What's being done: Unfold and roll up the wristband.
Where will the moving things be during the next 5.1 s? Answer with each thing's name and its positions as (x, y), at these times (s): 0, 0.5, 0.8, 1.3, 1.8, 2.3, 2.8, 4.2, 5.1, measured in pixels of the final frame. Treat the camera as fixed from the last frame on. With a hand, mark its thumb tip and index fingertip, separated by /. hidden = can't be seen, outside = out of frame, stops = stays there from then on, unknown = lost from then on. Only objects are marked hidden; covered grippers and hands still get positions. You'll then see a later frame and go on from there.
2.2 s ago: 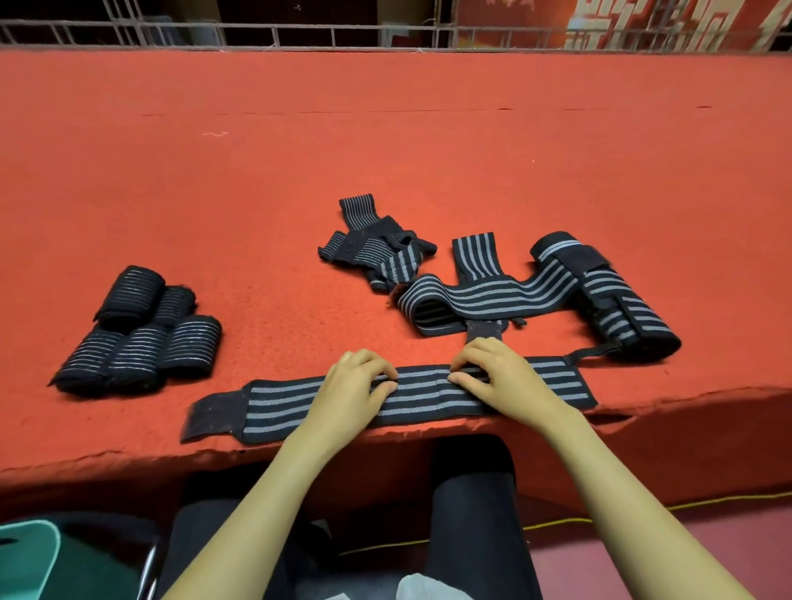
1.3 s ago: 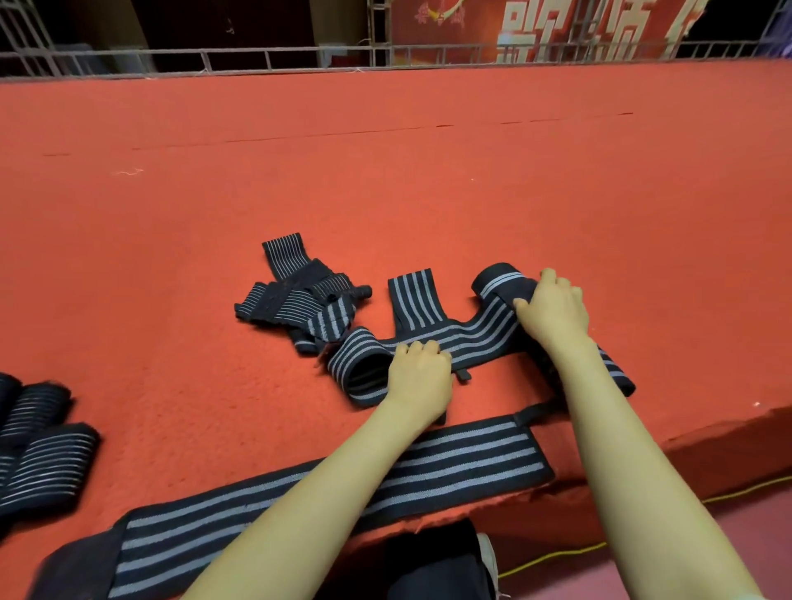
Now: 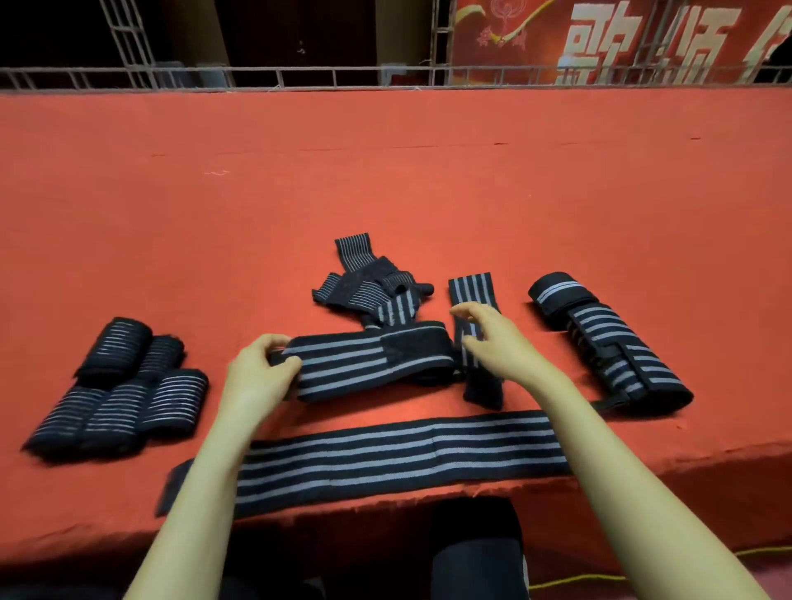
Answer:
black wristband with grey stripes: (375, 358) (348, 350) (360, 359) (380, 374) (373, 373) (371, 371) (359, 337) (390, 443) (387, 446)
crumpled black wristband with grey stripes: (396, 308) (396, 308) (396, 308) (396, 308) (350, 298) (415, 286) stops
left hand: (301, 364)/(304, 349) (280, 372)/(294, 343) (346, 342)/(342, 322) (352, 366)/(350, 332) (333, 378)/(347, 349) (336, 370)/(341, 340) (328, 349)/(317, 318) (243, 454)/(229, 406) (229, 453)/(209, 410)
right hand: (468, 335)/(448, 308) (404, 353)/(393, 319) (379, 391)/(364, 370) (393, 343)/(389, 324) (357, 316)/(366, 319) (434, 294)/(429, 276) (398, 322)/(401, 323) (442, 422)/(443, 410) (458, 414)/(503, 388)

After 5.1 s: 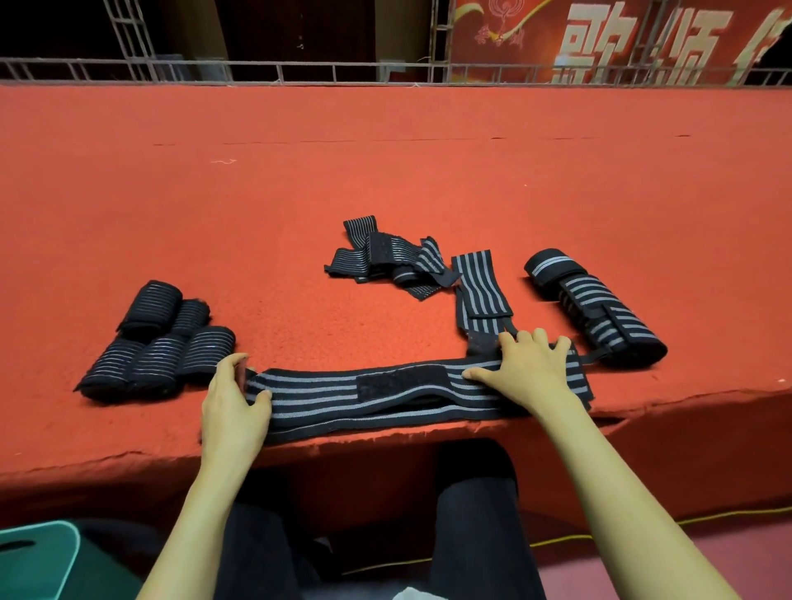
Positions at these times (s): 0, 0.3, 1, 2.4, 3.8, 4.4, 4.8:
black wristband with grey stripes: (403, 385) (404, 384) (403, 382) (396, 310) (406, 338) (390, 340) (394, 337)
black wristband with grey stripes: (481, 296) (481, 296) (481, 296) (481, 296) (481, 296) (481, 296) (481, 261)
left hand: (264, 392)/(247, 355) (267, 393)/(250, 355) (274, 396)/(266, 354) (261, 290)/(247, 271) (265, 371)/(285, 361) (468, 333)/(448, 305) (467, 335)/(466, 308)
right hand: (463, 364)/(503, 345) (503, 344)/(528, 330) (508, 370)/(527, 333) (555, 275)/(545, 246) (565, 346)/(544, 334) (486, 307)/(509, 296) (477, 297)/(492, 288)

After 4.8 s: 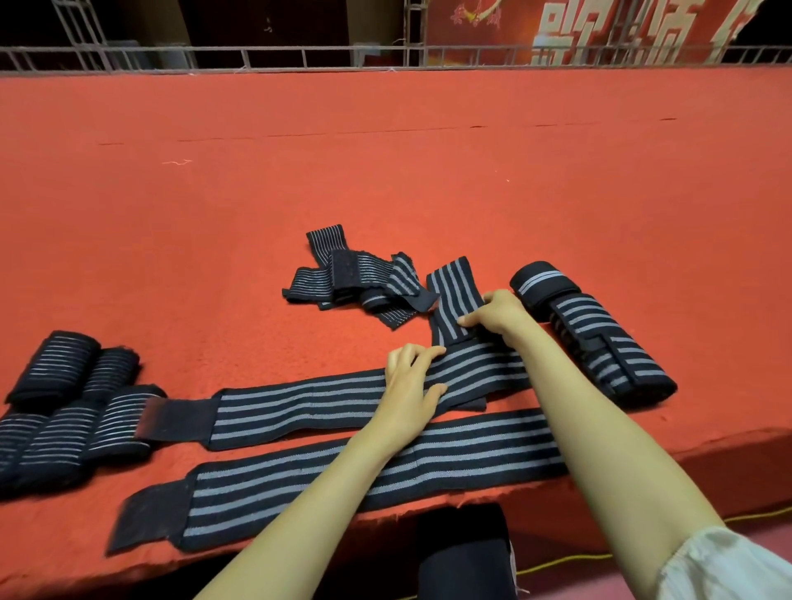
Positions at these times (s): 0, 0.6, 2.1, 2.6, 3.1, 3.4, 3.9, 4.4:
black wristband with grey stripes: (353, 398) (354, 398) (350, 440) stops
black wristband with grey stripes: (455, 303) (460, 274) (384, 344) (393, 349) (370, 358) (357, 368) (345, 396) (343, 402)
left hand: (445, 376)/(443, 343) (441, 370)/(435, 341) (305, 305)/(311, 298) (346, 387)/(390, 346) (277, 274)/(274, 281) (172, 298)/(174, 309) (179, 380)/(165, 381) (215, 416)/(174, 383)
right hand: (456, 323)/(473, 310) (465, 245)/(467, 243) (486, 260)/(466, 243) (443, 273)/(446, 258) (472, 240)/(478, 232) (507, 237)/(511, 244) (525, 354)/(522, 338) (459, 366)/(462, 358)

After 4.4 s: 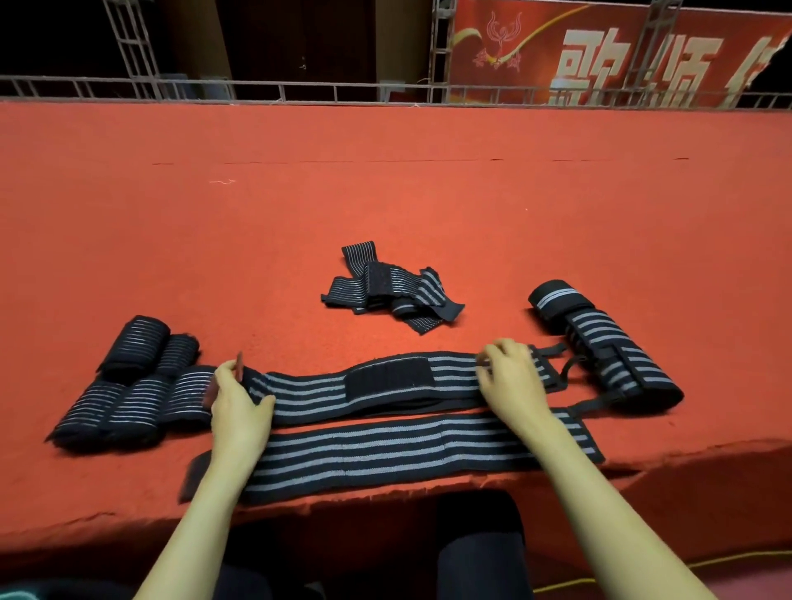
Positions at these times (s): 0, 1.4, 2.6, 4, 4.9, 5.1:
black wristband with grey stripes: (402, 408) (402, 408) (402, 408) (402, 408) (486, 365) (490, 366)
black wristband with grey stripes: (390, 380) (386, 388) (429, 364) (423, 371) (424, 369) (431, 367)
left hand: (269, 396)/(237, 365) (267, 385)/(243, 358) (277, 375)/(268, 372) (278, 391)/(266, 371) (295, 378)/(289, 361) (304, 380)/(288, 367)
right hand: (482, 368)/(485, 361) (409, 414)/(381, 365) (345, 407)/(337, 373) (323, 407)/(317, 383) (329, 409)/(319, 381) (350, 402)/(342, 377)

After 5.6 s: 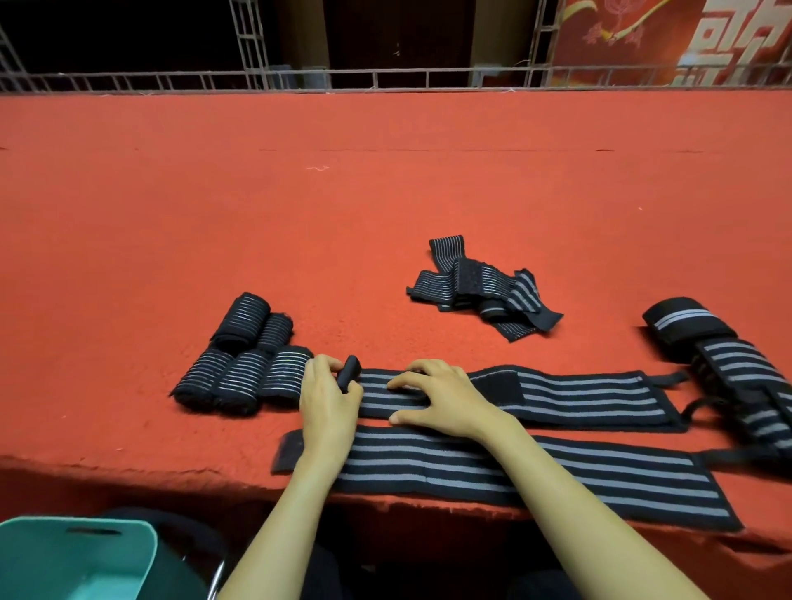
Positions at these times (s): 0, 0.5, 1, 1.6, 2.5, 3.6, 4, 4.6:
black wristband with grey stripes: (532, 416) (551, 411) (555, 409) (562, 404) (504, 398) (441, 398) (464, 399) (469, 391)
black wristband with grey stripes: (499, 390) (532, 394) (536, 394) (554, 393) (497, 389) (442, 391) (467, 394) (472, 386)
left hand: (351, 383)/(342, 371) (379, 382)/(385, 381) (386, 387)/(366, 369) (425, 385)/(437, 374) (377, 376)/(355, 352) (415, 382)/(391, 364) (448, 381)/(445, 352) (468, 383)/(444, 361)
right hand: (388, 413)/(385, 382) (433, 417)/(426, 375) (445, 418)/(440, 374) (469, 419)/(464, 370) (402, 415)/(404, 368) (453, 417)/(449, 370) (484, 424)/(480, 372) (489, 419)/(486, 362)

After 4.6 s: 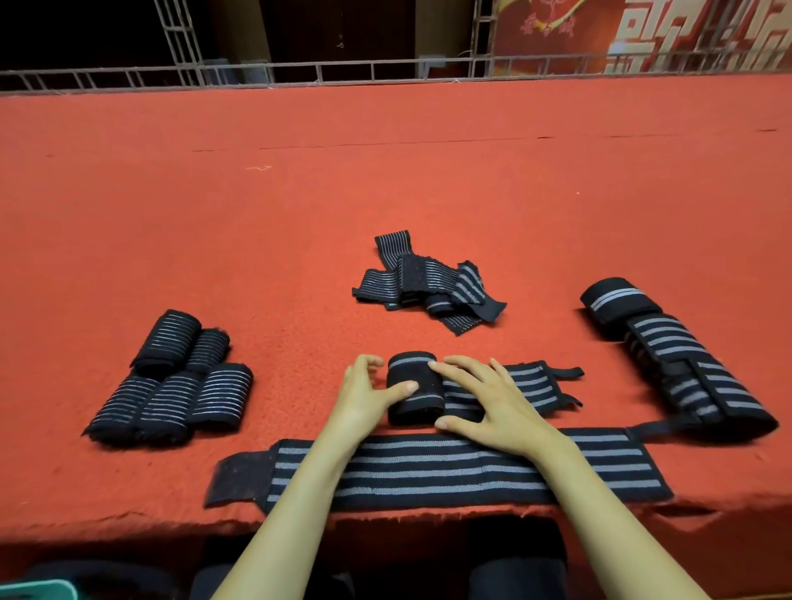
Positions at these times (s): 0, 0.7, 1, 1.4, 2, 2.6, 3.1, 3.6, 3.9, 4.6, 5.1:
black wristband with grey stripes: (417, 390) (357, 384) (341, 375) (392, 389) (391, 380) (388, 363) (416, 376) (459, 368) (465, 363) (564, 316) (571, 316)
black wristband with grey stripes: (417, 386) (356, 379) (340, 371) (391, 387) (391, 377) (388, 363) (416, 376) (459, 371) (465, 366) (564, 316) (571, 316)
left hand: (413, 383)/(389, 362) (365, 383)/(335, 355) (353, 383)/(329, 362) (383, 382)/(386, 366) (405, 383)/(371, 365) (416, 375)/(384, 350) (420, 376)/(402, 372) (463, 408)/(444, 355) (469, 393)/(456, 337) (569, 314)/(565, 307) (595, 300)/(557, 306)
right hand: (435, 418)/(430, 360) (379, 420)/(376, 377) (358, 414)/(357, 379) (408, 423)/(407, 356) (415, 417)/(406, 351) (415, 375)/(406, 363) (429, 370)/(440, 354) (474, 397)/(474, 334) (477, 394)/(475, 318) (582, 309)/(580, 289) (593, 308)/(586, 295)

